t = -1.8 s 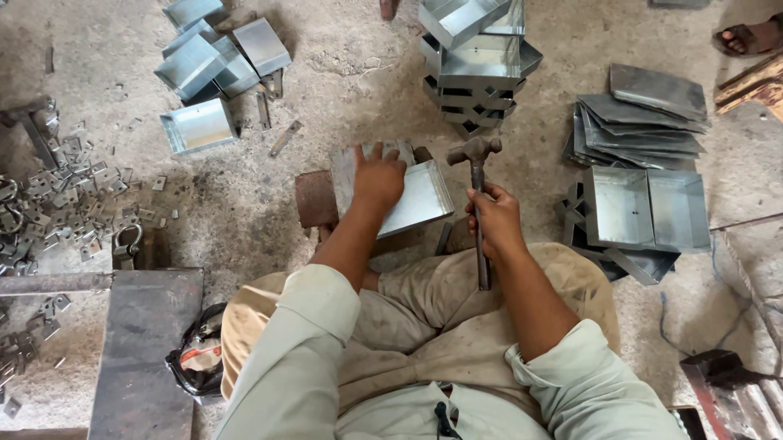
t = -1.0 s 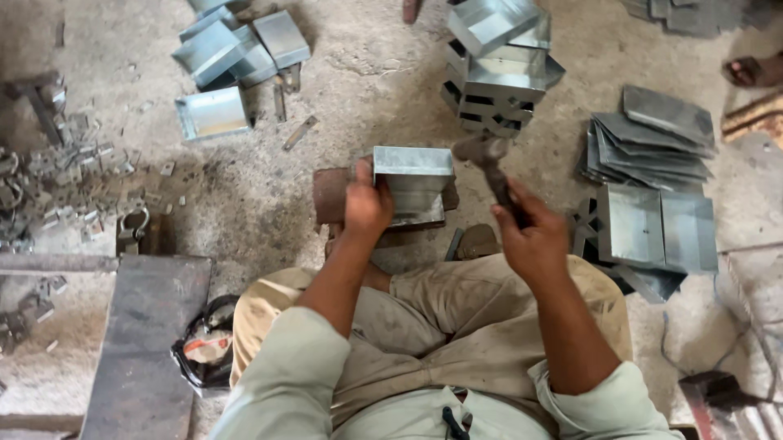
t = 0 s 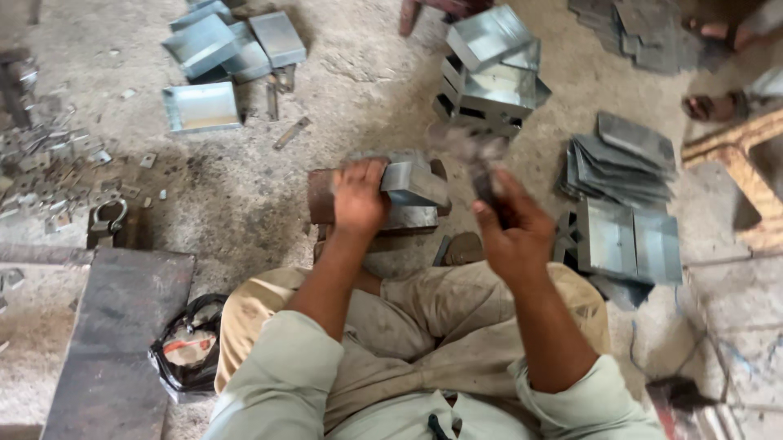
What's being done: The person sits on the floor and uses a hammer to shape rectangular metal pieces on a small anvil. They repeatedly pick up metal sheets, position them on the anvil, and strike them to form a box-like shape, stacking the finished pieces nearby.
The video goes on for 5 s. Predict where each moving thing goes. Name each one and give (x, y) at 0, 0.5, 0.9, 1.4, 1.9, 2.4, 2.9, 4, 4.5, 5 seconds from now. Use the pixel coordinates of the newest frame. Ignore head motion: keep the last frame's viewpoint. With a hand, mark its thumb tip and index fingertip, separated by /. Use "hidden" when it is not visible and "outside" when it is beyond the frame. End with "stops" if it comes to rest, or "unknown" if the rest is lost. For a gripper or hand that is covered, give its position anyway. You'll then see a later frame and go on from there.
metal hammer: (485, 177) (497, 179) (472, 188) (466, 195) (451, 202) (433, 180) (440, 183) (440, 195) (429, 225) (436, 231)
shiny sheet-metal box: (398, 183) (364, 189) (358, 190) (351, 190) (360, 196) (357, 198) (355, 195) (340, 220) (223, 62) (227, 51)
left hand: (379, 184)/(381, 165) (376, 181)/(388, 172) (375, 179)/(385, 172) (367, 179)/(375, 170) (382, 193)/(357, 158) (387, 203)/(353, 162) (383, 206)/(351, 161) (354, 216)/(329, 212) (255, 99)/(236, 52) (322, 192)/(307, 177)
right hand: (477, 200)/(495, 167) (491, 200)/(501, 177) (462, 205)/(469, 186) (455, 215)/(462, 197) (452, 224)/(455, 207) (431, 195)/(438, 176) (432, 198)/(438, 179) (434, 218)/(438, 198) (420, 236)/(426, 209) (506, 209)/(521, 190)

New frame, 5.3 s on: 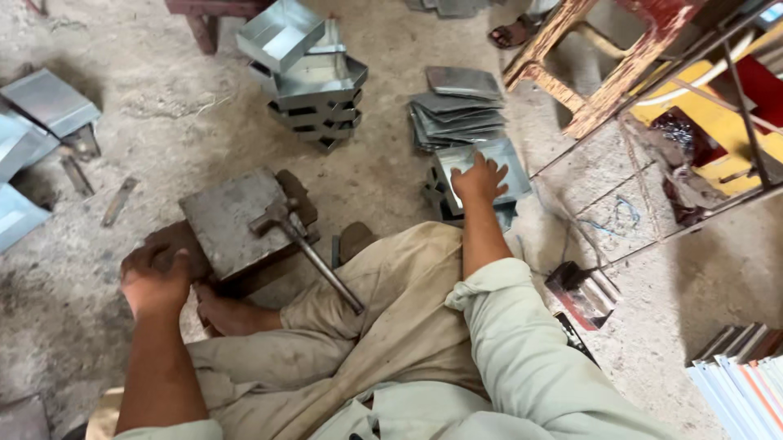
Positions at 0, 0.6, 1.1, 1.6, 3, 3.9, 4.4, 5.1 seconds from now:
metal hammer: (306, 248) (306, 248) (306, 248) (322, 235) (322, 208) (237, 212) (284, 214) (324, 200)
shiny sheet-metal box: (462, 171) (465, 183) (240, 282) (214, 257) (212, 251) (258, 228) (246, 224) (229, 248)
left hand: (183, 257)/(164, 250) (211, 248)/(193, 241) (219, 264)/(239, 249) (214, 245)/(219, 223) (223, 255)/(215, 229) (249, 239)/(231, 225) (231, 237)/(222, 213) (226, 243)/(236, 222)
right hand: (450, 173)/(475, 155) (461, 196)/(470, 187) (306, 231)/(301, 210) (324, 245)/(325, 223) (332, 226)/(332, 198) (268, 228)/(251, 200) (300, 229)/(300, 201) (328, 219)/(329, 198)

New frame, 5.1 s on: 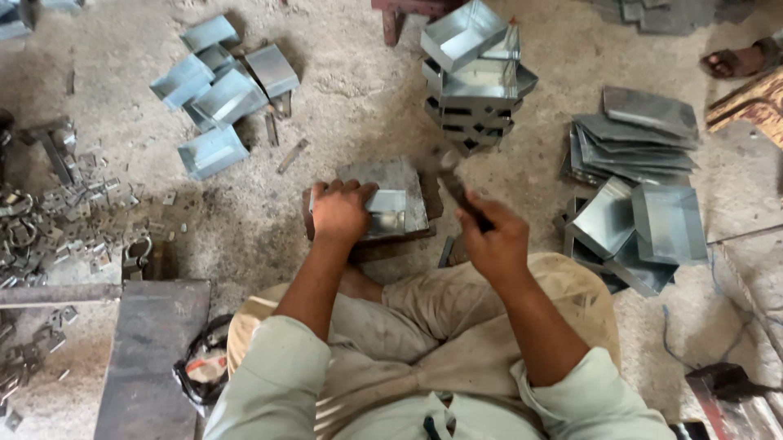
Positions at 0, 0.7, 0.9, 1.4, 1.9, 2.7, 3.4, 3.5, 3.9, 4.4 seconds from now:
metal hammer: (462, 196) (441, 206) (442, 214) (445, 209) (447, 211) (489, 193) (507, 176) (443, 200) (446, 201) (666, 139)
shiny sheet-metal box: (365, 211) (353, 210) (357, 212) (367, 212) (366, 210) (364, 230) (364, 204) (365, 205) (368, 206) (424, 195)
left hand: (360, 205)/(373, 189) (356, 208)/(368, 191) (363, 194)/(358, 179) (381, 251)/(359, 183) (389, 245)/(362, 183) (339, 215)/(338, 210) (366, 206)/(373, 188) (365, 205)/(373, 189) (369, 209)/(375, 187) (390, 204)/(381, 190)
right hand: (459, 214)/(466, 194) (441, 222)/(445, 201) (445, 232)/(447, 207) (450, 228)/(453, 207) (452, 226)/(455, 209) (479, 204)/(485, 193) (478, 201)/(491, 173) (452, 217)/(455, 191) (453, 215)/(459, 191) (612, 174)/(628, 156)

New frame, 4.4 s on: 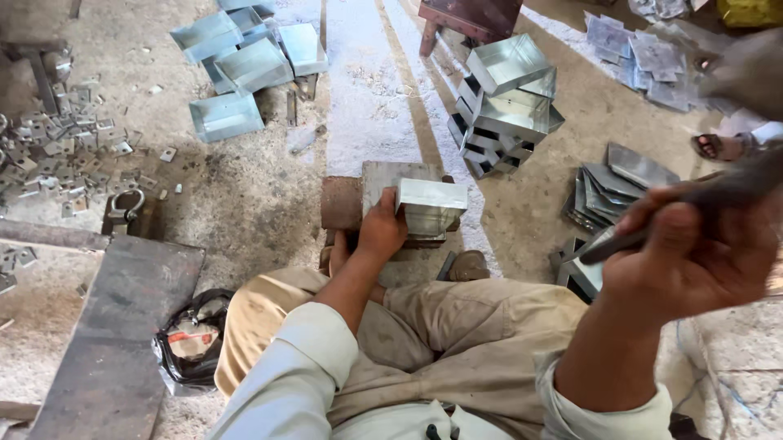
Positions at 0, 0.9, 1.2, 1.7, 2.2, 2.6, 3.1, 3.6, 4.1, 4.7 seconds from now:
metal hammer: (716, 183) (489, 181) (553, 173) (492, 211) (474, 213) (454, 235) stops
shiny sheet-metal box: (429, 204) (404, 198) (376, 208) (368, 210) (368, 214) (346, 182) (249, 42) stops
shiny sheet-metal box: (655, 264) (655, 264) (655, 264) (655, 264) (655, 264) (655, 264) (655, 264) (672, 255) (617, 229) (420, 235)
left hand: (400, 207)/(394, 192) (381, 202)/(390, 180) (382, 201)/(393, 190) (385, 199)/(374, 173) (392, 251)/(380, 186) (351, 219)/(354, 170) (347, 205)/(334, 183) (344, 194)/(335, 187) (357, 187)/(350, 176) (389, 217)/(380, 207)
right hand: (656, 207)/(671, 194) (483, 206)/(503, 176) (513, 210)/(526, 193) (464, 228)/(471, 210) (455, 234)/(459, 212) (439, 238)/(447, 212) (461, 233)/(471, 205) (610, 237)/(624, 239) (603, 228)/(611, 231) (438, 221)/(447, 207)

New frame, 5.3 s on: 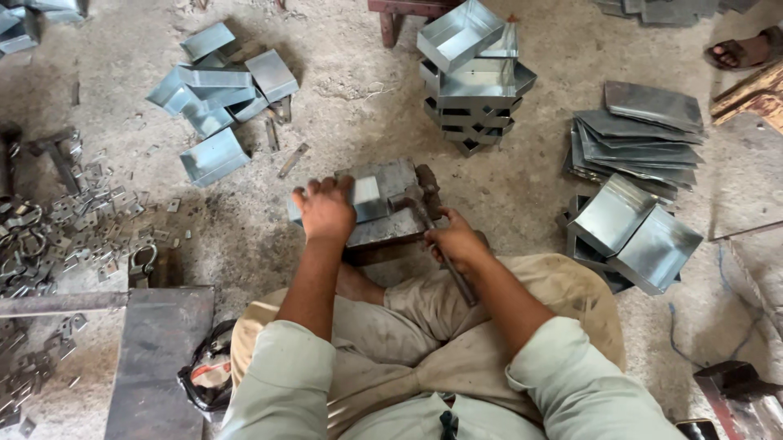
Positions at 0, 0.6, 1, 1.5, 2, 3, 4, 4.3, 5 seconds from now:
metal hammer: (431, 232) (476, 189) (471, 174) (422, 201) (433, 217) (426, 211) (423, 211) (452, 207) (459, 203)
shiny sheet-metal box: (343, 203) (350, 212) (348, 211) (345, 215) (347, 219) (341, 216) (339, 240) (349, 218) (340, 237)
left hand: (343, 198)/(352, 179) (360, 208)/(370, 197) (357, 205)/(368, 195) (357, 210)/(368, 199) (367, 212)/(347, 179) (375, 205)/(352, 186) (353, 233)/(346, 228) (376, 232)/(333, 190) (327, 231)/(296, 204)
right hand: (428, 232)/(437, 209) (460, 202)/(464, 185) (458, 199)/(473, 166) (422, 216)/(424, 190) (433, 228)/(440, 206) (423, 226)/(427, 206) (426, 224)/(429, 208) (444, 211)/(442, 198) (450, 209)/(451, 197)

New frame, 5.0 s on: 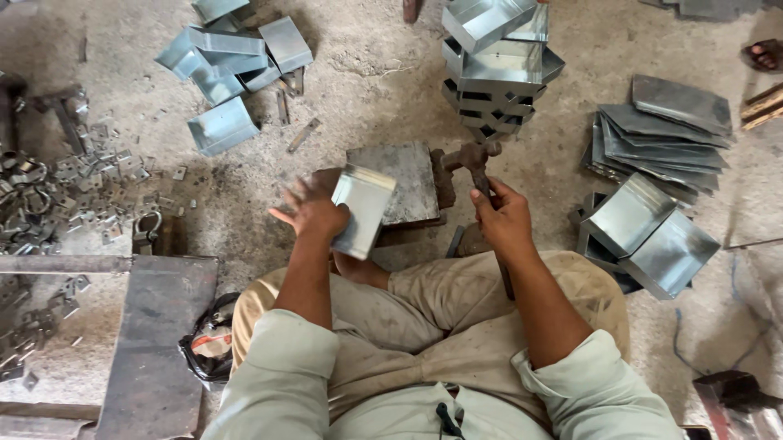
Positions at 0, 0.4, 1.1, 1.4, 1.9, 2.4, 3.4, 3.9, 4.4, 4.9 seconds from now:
metal hammer: (482, 186) (498, 174) (497, 178) (647, 148) (408, 158) (464, 159) (460, 185) (461, 190) (473, 187) (465, 196)
shiny sheet-metal box: (358, 211) (370, 196) (378, 190) (430, 188) (428, 183) (407, 180) (374, 187) (395, 190) (383, 172) (392, 171)
left hand: (343, 206)/(313, 175) (371, 194)/(382, 176) (378, 201)/(380, 172) (400, 191)/(393, 174) (403, 187)/(395, 175) (387, 190)/(394, 161) (375, 182)/(389, 168) (401, 222)/(380, 158) (409, 217)/(355, 146) (410, 216)/(358, 141)
right hand: (473, 191)/(474, 179) (499, 187)/(505, 167) (486, 190)/(496, 164) (591, 185)/(615, 151) (405, 175)/(408, 138) (457, 173)/(468, 139) (458, 194)/(464, 176) (456, 199)/(460, 190) (473, 198)/(479, 184) (466, 208)/(472, 187)

